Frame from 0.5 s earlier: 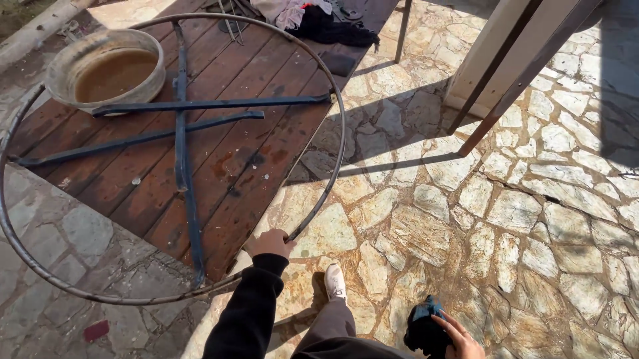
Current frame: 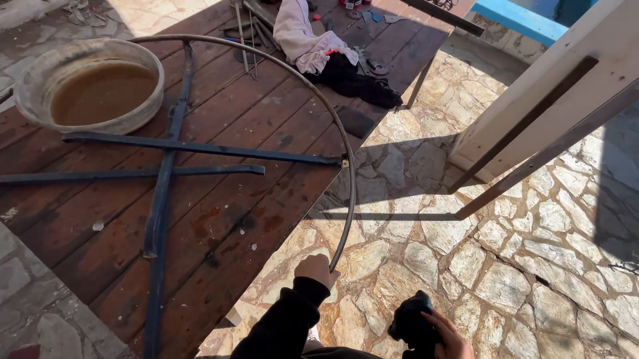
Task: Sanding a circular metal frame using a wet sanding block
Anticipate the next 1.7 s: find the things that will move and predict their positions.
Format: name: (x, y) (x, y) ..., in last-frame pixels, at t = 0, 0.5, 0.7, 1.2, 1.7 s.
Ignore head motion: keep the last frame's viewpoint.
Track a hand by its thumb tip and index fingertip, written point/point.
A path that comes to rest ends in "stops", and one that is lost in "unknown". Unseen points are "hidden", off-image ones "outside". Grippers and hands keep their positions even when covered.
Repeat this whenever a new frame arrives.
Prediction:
dark blue cloth: (414, 323) (416, 223) (422, 168) (372, 75) (373, 78)
left hand: (340, 272)/(322, 274) (360, 223)/(342, 234) (367, 199)/(335, 196) (350, 208)/(327, 209) (315, 268)/(295, 290)
right hand: (438, 342)/(422, 314) (442, 228)/(423, 207) (446, 169)/(428, 150) (382, 80)/(374, 57) (348, 121)/(354, 116)

